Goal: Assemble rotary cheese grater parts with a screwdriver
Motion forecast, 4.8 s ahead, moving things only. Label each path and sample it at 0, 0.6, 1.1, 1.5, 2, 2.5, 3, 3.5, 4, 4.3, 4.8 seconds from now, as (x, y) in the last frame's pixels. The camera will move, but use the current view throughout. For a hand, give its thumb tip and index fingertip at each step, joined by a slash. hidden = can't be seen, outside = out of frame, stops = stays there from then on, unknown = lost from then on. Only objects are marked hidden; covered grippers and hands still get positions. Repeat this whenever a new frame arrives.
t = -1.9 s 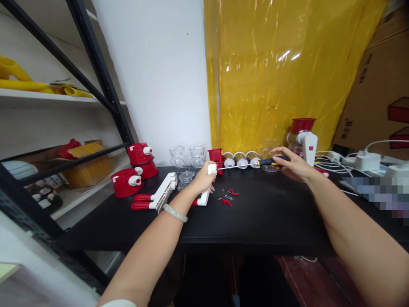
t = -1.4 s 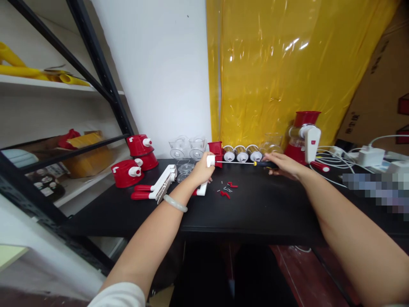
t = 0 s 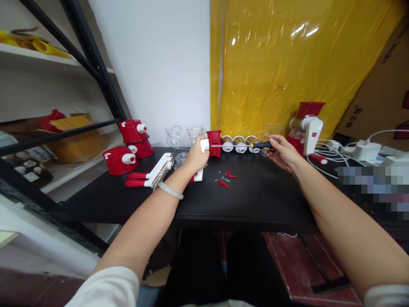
black and yellow screwdriver: (247, 145) (247, 145) (248, 146) (254, 142) (254, 143) stops
right hand: (268, 140)/(269, 139) (269, 138)/(270, 140) (278, 131)/(268, 141) (277, 137)/(279, 125) (280, 133)/(281, 137) (281, 132)/(277, 141) (284, 131)/(278, 141) (278, 137)/(282, 137) (277, 137)/(281, 138) (290, 129)/(282, 138) (278, 137)/(284, 137)

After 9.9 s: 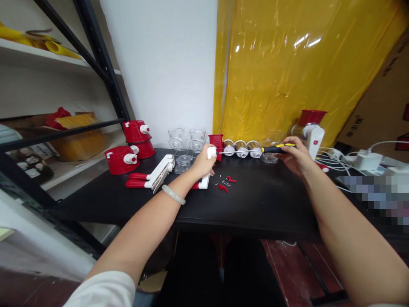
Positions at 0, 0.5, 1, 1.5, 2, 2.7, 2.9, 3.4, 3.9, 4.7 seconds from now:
left hand: (214, 160)/(214, 147) (215, 161)/(215, 148) (214, 160)/(214, 147) (214, 160)/(214, 147) (214, 160)/(214, 146) (214, 159)/(214, 146) (214, 160)/(214, 147) (213, 159)/(213, 146) (212, 158)/(211, 144) (211, 155)/(208, 140)
right hand: (280, 146)/(286, 143) (279, 145)/(286, 144) (279, 145)/(284, 144) (281, 142)/(284, 144) (281, 143)/(283, 144) (282, 140)/(280, 147) (280, 145)/(284, 143) (280, 143)/(282, 145) (277, 147)/(278, 146) (275, 143)/(272, 150)

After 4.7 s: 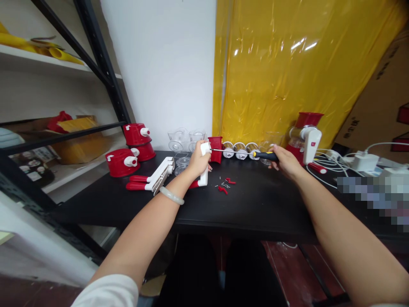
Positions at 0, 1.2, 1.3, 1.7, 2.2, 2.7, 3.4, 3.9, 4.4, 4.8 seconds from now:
black and yellow screwdriver: (250, 153) (254, 150) (255, 149) (253, 149) (252, 151) (262, 154) (259, 162) (253, 163) (247, 168) (250, 170)
white crank handle with red grip: (204, 170) (206, 166) (206, 166) (206, 166) (208, 166) (207, 170) (209, 174) (210, 172) (211, 169) (213, 167)
left hand: (210, 157)/(207, 142) (212, 154)/(208, 139) (212, 155)/(208, 139) (212, 154)/(206, 139) (213, 157)/(210, 140) (216, 164)/(222, 149) (221, 169)/(226, 156) (226, 159)/(226, 153) (217, 151)/(220, 147) (219, 156)/(220, 147)
right hand: (273, 145)/(270, 152) (273, 145)/(275, 146) (273, 148)/(278, 143) (273, 146)/(272, 147) (270, 149)/(272, 145) (282, 147)/(286, 147) (276, 154)/(279, 153) (265, 158)/(269, 157) (259, 170)/(258, 166) (241, 155)/(238, 162)

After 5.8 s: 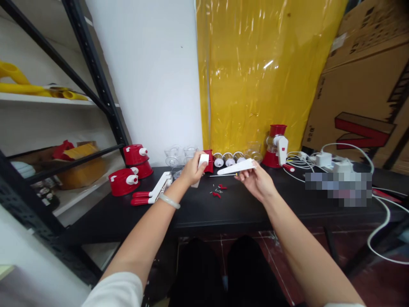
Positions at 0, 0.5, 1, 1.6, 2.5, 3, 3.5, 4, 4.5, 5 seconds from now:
white crank handle with red grip: (199, 172) (201, 185) (203, 187) (203, 188) (203, 188) (203, 188) (203, 186) (204, 184) (206, 181) (208, 180)
flat white crank cover: (236, 168) (233, 171) (221, 179) (215, 178) (218, 180) (215, 179) (211, 178) (208, 176) (208, 174) (210, 174)
left hand: (208, 160)/(207, 154) (212, 180)/(209, 178) (208, 175)/(205, 174) (169, 192)/(168, 189) (164, 194)/(161, 186) (166, 190)/(160, 183) (208, 190)/(202, 176) (206, 184)/(207, 175) (209, 178)/(209, 170) (214, 176)/(211, 168)
right hand: (247, 159)/(248, 169) (242, 163)/(246, 169) (227, 170)/(230, 172) (215, 166)/(213, 173) (218, 170)/(216, 175) (216, 171)/(214, 176) (213, 169)/(214, 170) (215, 178)/(214, 177) stops

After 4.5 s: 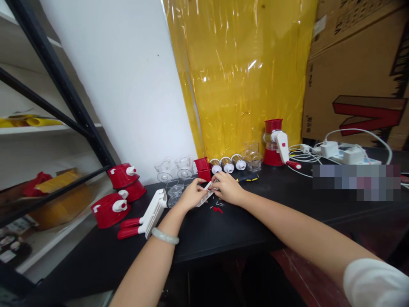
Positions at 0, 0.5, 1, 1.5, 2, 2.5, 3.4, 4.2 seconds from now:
white crank handle with red grip: (204, 196) (206, 196) (206, 196) (206, 195) (206, 196) (207, 195) (207, 190) (212, 189)
right hand: (213, 191)/(209, 189) (213, 189)/(212, 188) (214, 189)/(212, 189) (214, 190)/(212, 189) (214, 190)/(212, 189) (214, 190)/(211, 190) (216, 189)/(213, 188) (218, 182)/(217, 172)

